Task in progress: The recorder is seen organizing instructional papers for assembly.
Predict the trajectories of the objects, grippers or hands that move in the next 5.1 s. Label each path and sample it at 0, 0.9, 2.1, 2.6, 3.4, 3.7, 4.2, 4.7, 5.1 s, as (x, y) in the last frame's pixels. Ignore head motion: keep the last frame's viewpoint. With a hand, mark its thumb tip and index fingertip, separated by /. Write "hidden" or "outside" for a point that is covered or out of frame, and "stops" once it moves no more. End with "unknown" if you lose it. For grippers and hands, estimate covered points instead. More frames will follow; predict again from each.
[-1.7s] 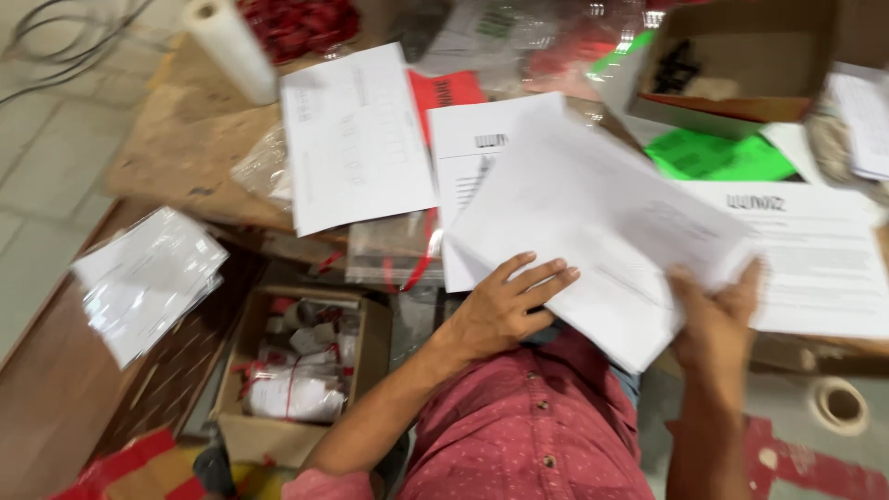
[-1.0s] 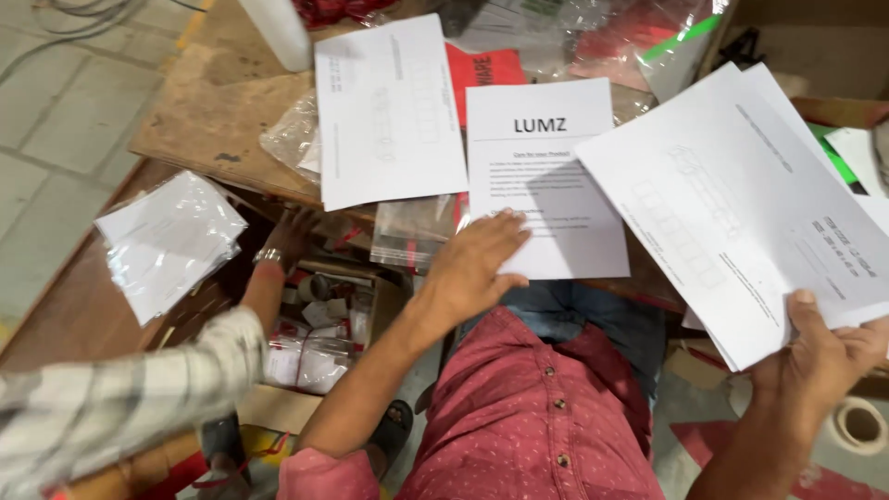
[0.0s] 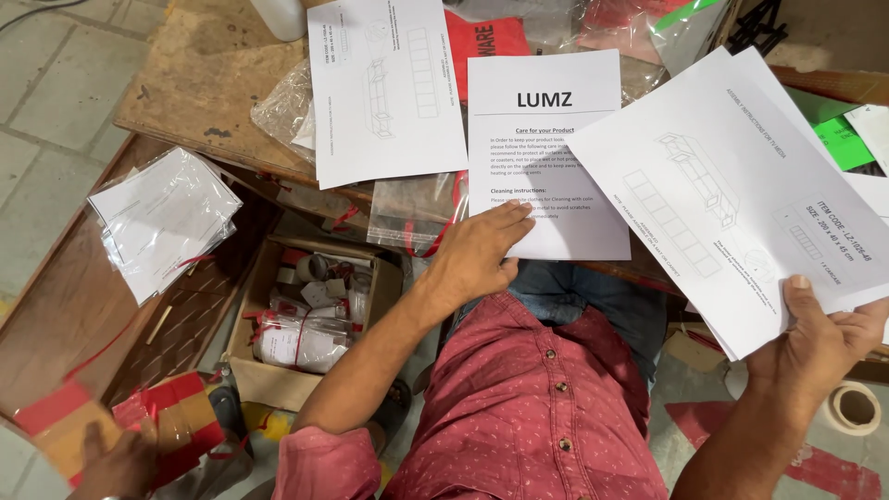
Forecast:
bunch of assembly instruction sheets: (732, 199) (722, 214) (743, 206) (606, 188) (583, 208) (582, 204) (621, 156) (687, 162) (655, 171)
LUMZ product care sheet: (546, 156) (547, 155) (550, 143) (504, 184) hidden hidden hidden hidden hidden
left hand: (507, 259)/(529, 219) (493, 256)/(527, 224) (508, 219)/(506, 213) (554, 288)/(551, 284) (557, 279)/(567, 271) (547, 269)/(556, 250) (556, 329)/(565, 304) (545, 150)/(541, 97) (539, 146)/(523, 115)
right hand: (798, 275)/(840, 251) (784, 283)/(832, 261) (792, 293)/(841, 271) (651, 273)/(699, 246) (651, 296)/(673, 273) (623, 276)/(630, 247) (683, 253)/(682, 249) (756, 190)/(783, 165) (726, 188)/(743, 172)

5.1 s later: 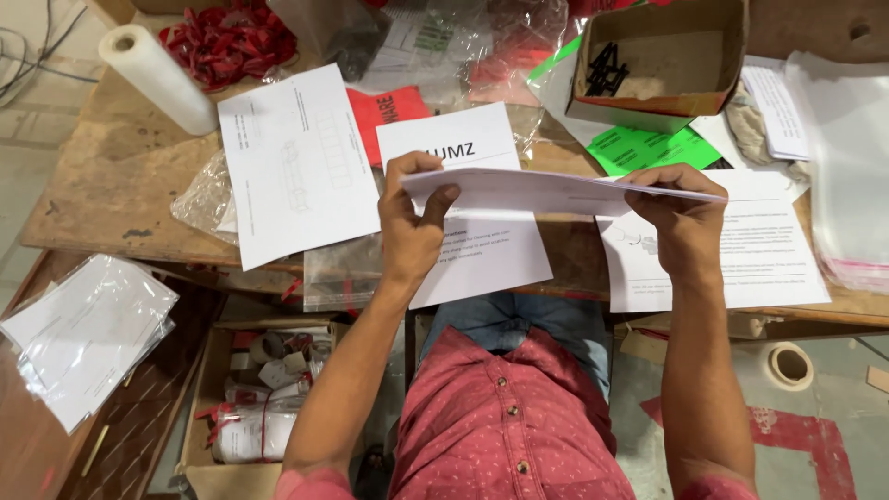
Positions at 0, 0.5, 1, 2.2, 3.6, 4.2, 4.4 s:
bunch of assembly instruction sheets: (563, 192) (559, 190) (558, 154) outside outside outside outside
clear self-seal plastic bag: (847, 167) (847, 167) (847, 167) outside outside outside outside
left hand: (459, 187)/(438, 163) (465, 191)/(438, 165) (463, 170)/(451, 155) outside outside (885, 309)/outside (872, 313)/(879, 311)
right hand: (626, 196)/(635, 180) (631, 197)/(647, 174) (650, 207)/(644, 197) outside outside outside outside

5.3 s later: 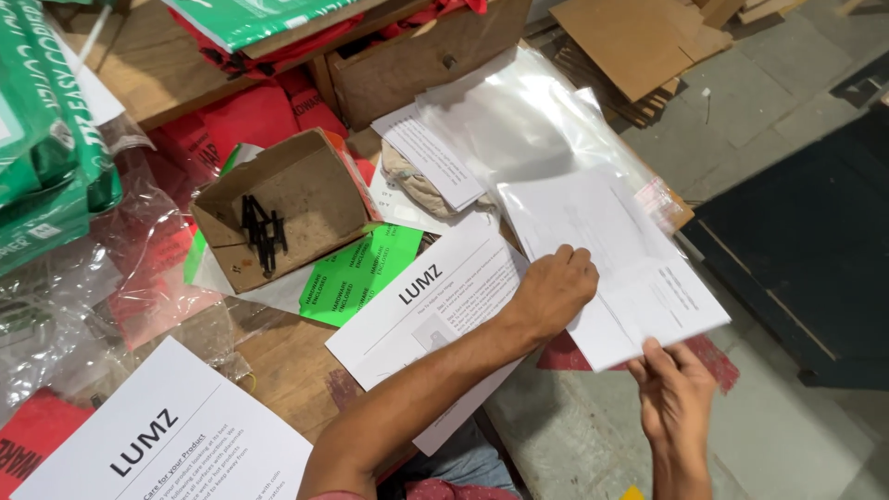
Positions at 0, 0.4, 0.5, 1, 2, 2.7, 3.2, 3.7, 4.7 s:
bunch of assembly instruction sheets: (611, 264) (613, 245) (614, 240) (569, 214) (516, 226) stops
clear self-seal plastic bag: (569, 208) (581, 208) (588, 209) (563, 203) (549, 214) (537, 225) (545, 230) (541, 231) (532, 229)
left hand: (573, 289)/(575, 284) (567, 290)/(576, 271) (572, 295)/(579, 283) (590, 321)/(591, 311) (454, 311)/(448, 281) (457, 295)/(431, 269) (463, 302)/(423, 253) (464, 298)/(435, 259) (461, 295)/(427, 261)
right hand: (654, 344)/(649, 345) (651, 320)/(654, 319) (653, 322)/(658, 322) (617, 285)/(619, 285) (487, 321)/(488, 299) (463, 321)/(477, 294) (474, 328)/(494, 308) (498, 343)/(521, 326) (475, 337)/(483, 288)

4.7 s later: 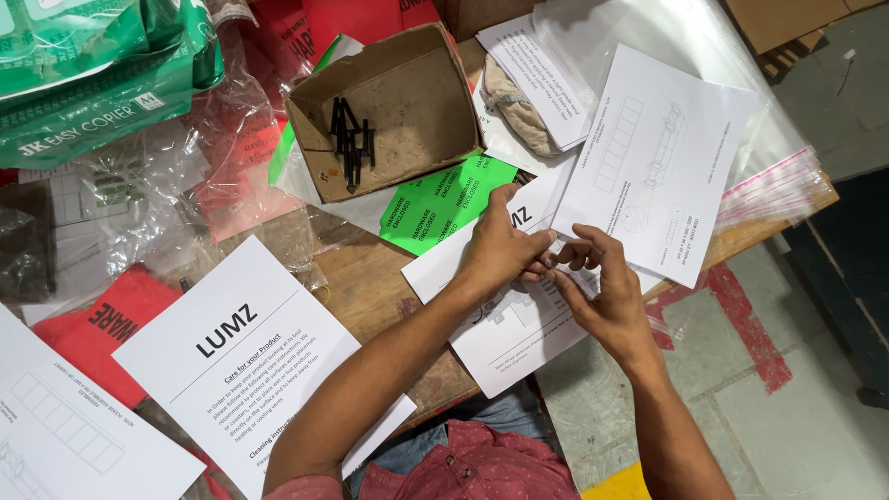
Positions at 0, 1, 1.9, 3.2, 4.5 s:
bunch of assembly instruction sheets: (654, 164) (654, 164) (654, 164) (702, 146) (696, 163)
clear self-seal plastic bag: (650, 172) (654, 172) (642, 176) (680, 150) (680, 162)
left hand: (549, 232)/(512, 190) (548, 234)/(512, 192) (524, 234)/(533, 225) (564, 205)/(554, 171) (554, 225)/(580, 180)
right hand: (553, 277)/(579, 228) (571, 272)/(579, 233) (804, 345)/(834, 325) (677, 279)/(680, 275) (556, 246)/(598, 205)

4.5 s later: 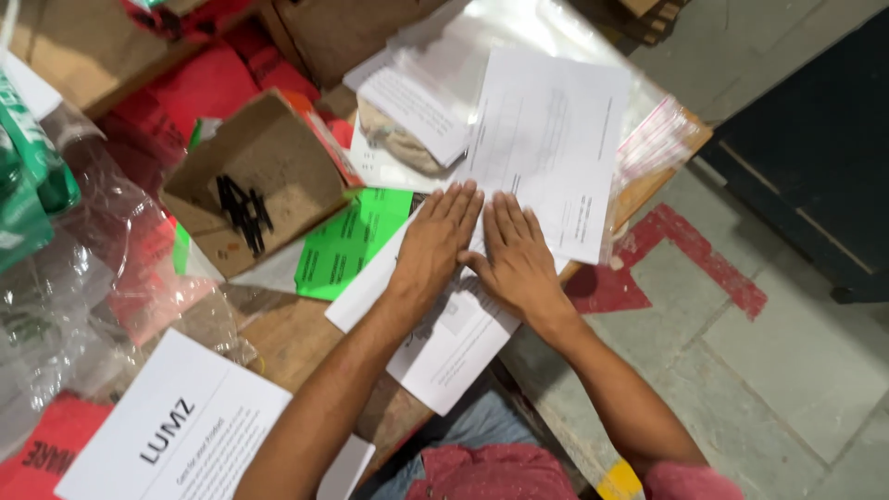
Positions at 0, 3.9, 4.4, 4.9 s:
bunch of assembly instruction sheets: (545, 150) outside stops
clear self-seal plastic bag: (545, 150) outside stops
left hand: (466, 237)/(476, 189) outside outside outside

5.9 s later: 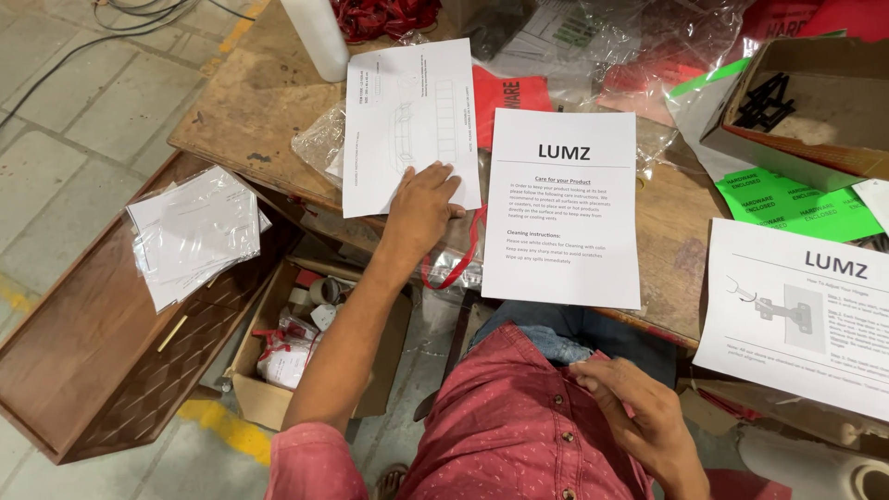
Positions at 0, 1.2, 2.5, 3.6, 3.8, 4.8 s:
furniture assembly diagram sheet: (410, 128) (402, 131) (412, 129) (527, 143) (527, 148) (519, 148)
left hand: (462, 209)/(458, 184) (456, 194)/(456, 188) (473, 206)/(460, 181) (497, 208)/(501, 182) (500, 215)/(504, 189) (501, 214)/(505, 194)
right hand: (584, 384)/(576, 363) (482, 198)/(490, 171) (472, 194)/(485, 176) (564, 232)/(579, 202) (645, 342)/(661, 308) (758, 355)/(768, 349)

